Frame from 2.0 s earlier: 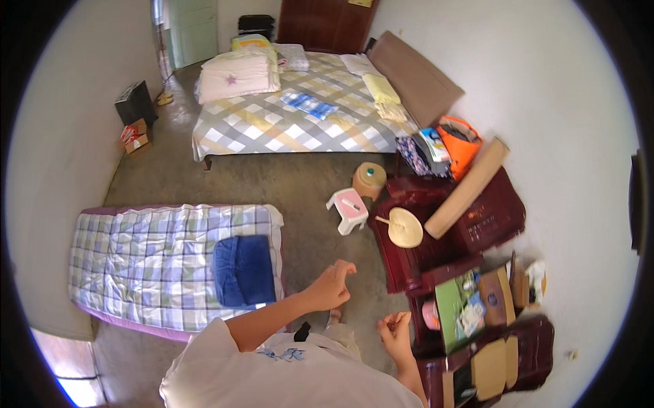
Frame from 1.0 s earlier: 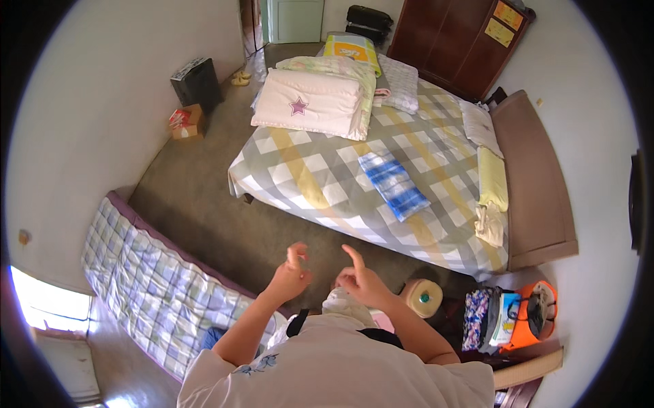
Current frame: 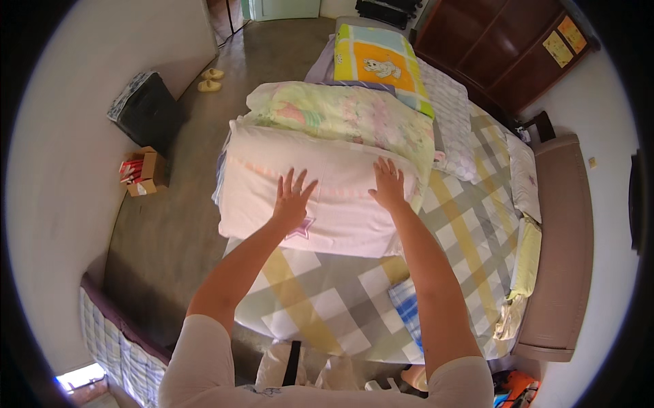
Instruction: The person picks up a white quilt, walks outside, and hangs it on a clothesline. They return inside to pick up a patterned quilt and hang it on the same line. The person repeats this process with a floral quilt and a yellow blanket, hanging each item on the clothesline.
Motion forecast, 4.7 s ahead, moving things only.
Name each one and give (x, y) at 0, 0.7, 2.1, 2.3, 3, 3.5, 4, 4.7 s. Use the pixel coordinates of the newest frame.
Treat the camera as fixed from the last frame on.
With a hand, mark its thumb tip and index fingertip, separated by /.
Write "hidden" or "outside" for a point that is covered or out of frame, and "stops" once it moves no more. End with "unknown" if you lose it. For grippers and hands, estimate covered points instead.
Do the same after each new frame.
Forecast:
pale green floral quilt: (342, 117) (342, 117) (342, 117) (342, 117) (342, 117) (336, 158) (331, 194) (337, 270)
pink blanket with a star: (317, 194) (314, 269) (324, 299) stops
folded blue and white plaid sheet: (220, 178) (220, 178) (304, 220) (367, 256) (434, 305) stops
left hand: (300, 205)/(316, 178) (303, 278)/(315, 272) (259, 227)/(265, 227) (312, 262)/(313, 255) (354, 300)/(355, 291) (264, 225)/(260, 210) (288, 181)/(286, 135) (322, 209)/(335, 195)
right hand: (371, 193)/(376, 163) (367, 287)/(359, 284) (343, 242)/(345, 226) (412, 283)/(417, 271) (417, 300)/(425, 295) (395, 185)/(407, 179) (359, 314)/(361, 295) (336, 364)/(350, 353)

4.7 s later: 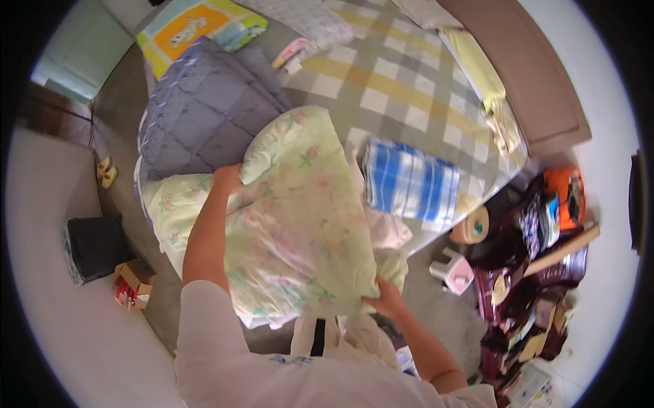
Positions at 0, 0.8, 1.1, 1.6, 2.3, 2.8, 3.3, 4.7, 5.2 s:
pale green floral quilt: (291, 224) (548, 342) (535, 368) (498, 402) outside outside outside outside outside
left hand: (243, 185)/(244, 164) (531, 355)/(541, 352) (524, 367)/(531, 365) (502, 402)/(503, 407) outside outside outside unknown
right hand: (363, 300)/(368, 280) (515, 376)/(537, 371) (509, 391)/(531, 387) outside outside outside outside unknown

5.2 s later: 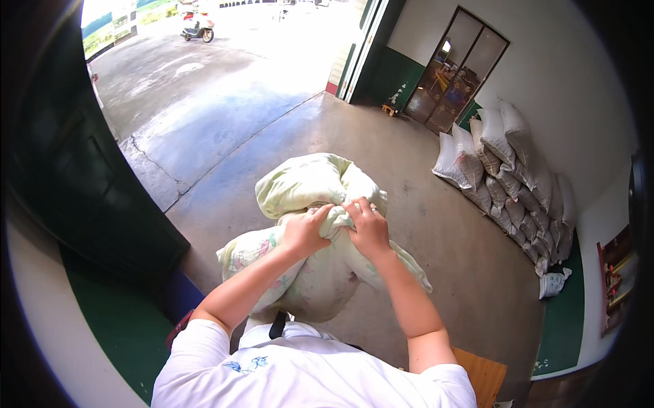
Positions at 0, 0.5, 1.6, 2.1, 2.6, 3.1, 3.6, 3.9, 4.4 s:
pale green floral quilt: (319, 235) (307, 132) (299, 53) (300, 38) (313, 34) (332, 34) (354, 35) (364, 35) (376, 37)
left hand: (326, 239)/(330, 202) (318, 152)/(328, 133) (300, 60)/(304, 53) (300, 44)/(303, 39) (314, 34)/(315, 29) (332, 34)/(334, 31) (355, 36)/(357, 33) (365, 35)/(366, 33) (377, 37)/(377, 34)
right hand: (346, 219)/(344, 200) (335, 147)/(336, 133) (307, 57)/(308, 50) (305, 42)/(308, 35) (320, 42)/(325, 39) (337, 40)/(341, 38) (359, 39)/(363, 37) (370, 37)/(372, 34) (381, 39)/(383, 37)

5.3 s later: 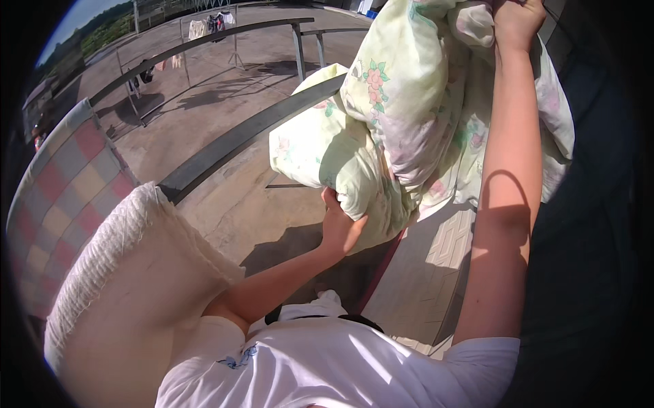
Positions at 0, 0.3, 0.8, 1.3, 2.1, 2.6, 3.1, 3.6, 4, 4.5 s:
pale green floral quilt: (414, 122) (352, 104) (354, 103) (337, 111) (277, 154) (301, 127) (322, 141) (318, 126) (349, 85) (317, 122)
left hand: (359, 209)/(328, 185) (361, 216)/(343, 203) (314, 91)/(277, 59) (295, 69)/(302, 36) (172, 173)/(157, 178) (295, 163)/(280, 152) (295, 177)/(289, 167) (292, 106)/(270, 99) (123, 148)/(66, 152) (347, 34)/(335, 20)
right hand: (490, 8)/outside outside outside (382, 86)/(380, 82) (391, 39)/(387, 42) (314, 133)/(318, 114) (366, 14)/(356, 8) (347, 39)/(346, 32) (380, 14)/(379, 13) (386, 61)/(377, 58)

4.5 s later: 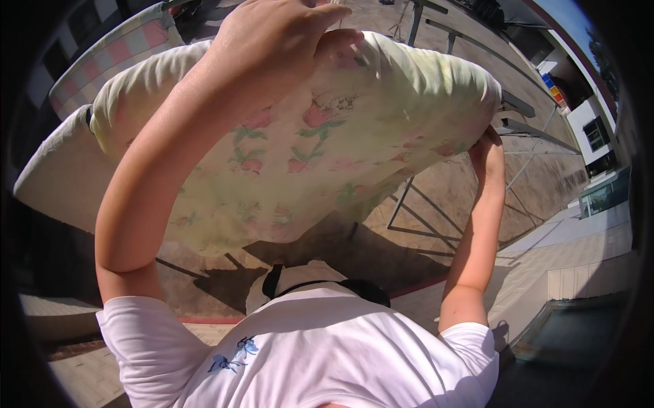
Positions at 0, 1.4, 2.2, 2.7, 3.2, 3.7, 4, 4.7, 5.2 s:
pale green floral quilt: (307, 138) (334, 127) (310, 127) (276, 116) (304, 135) (326, 121) (346, 134) (364, 145) (326, 139)
left hand: (342, 35)/(344, 13) (206, 48)/(173, 59) (178, 95)/(206, 98) (82, 55)/(91, 54) (200, 109)/(188, 86) (446, 162)/(439, 106) (429, 110)/(443, 85) (386, 64)/(395, 34) (91, 71)/(94, 56)
right hand: (482, 123)/(476, 113) (514, 111)/(520, 113) (494, 104)/(519, 109) (547, 75)/(550, 82) (486, 112)/(494, 108) (453, 114)/(449, 108) (470, 114)/(460, 108) (487, 84)/(481, 77) (537, 106)/(541, 99)

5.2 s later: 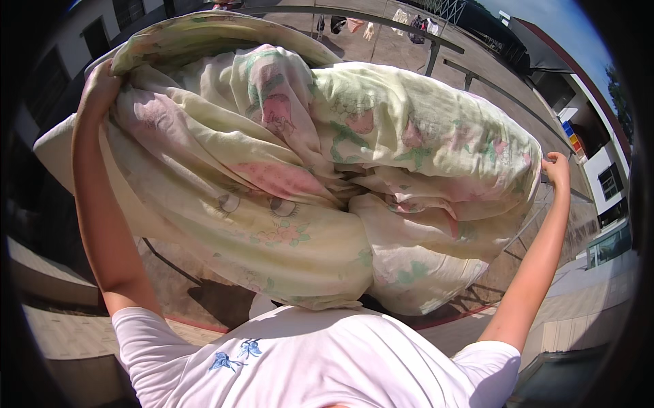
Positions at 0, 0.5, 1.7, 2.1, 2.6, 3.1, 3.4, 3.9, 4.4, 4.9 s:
pale green floral quilt: (322, 168) (314, 161) (245, 156) (214, 167) (258, 143) (239, 153) (264, 116) (324, 154) (393, 155) (248, 137)
left hand: (126, 67)/(131, 54) (302, 65)/(275, 70) (173, 80)/(179, 76) (142, 82)/(159, 63) (140, 57)/(149, 49) (289, 103)/(285, 77) (167, 35)/(172, 20) (328, 93)/(316, 67) (396, 126)/(425, 86) (251, 141)/(262, 126)
right hand: (546, 151)/(551, 143) (346, 77)/(369, 94) (293, 77)/(300, 68) (310, 53)/(314, 47) (516, 73)/(517, 65) (347, 66)/(351, 48) (344, 30)/(356, 18) (434, 109)/(442, 110) (454, 94)/(454, 81) (403, 105)/(419, 66)

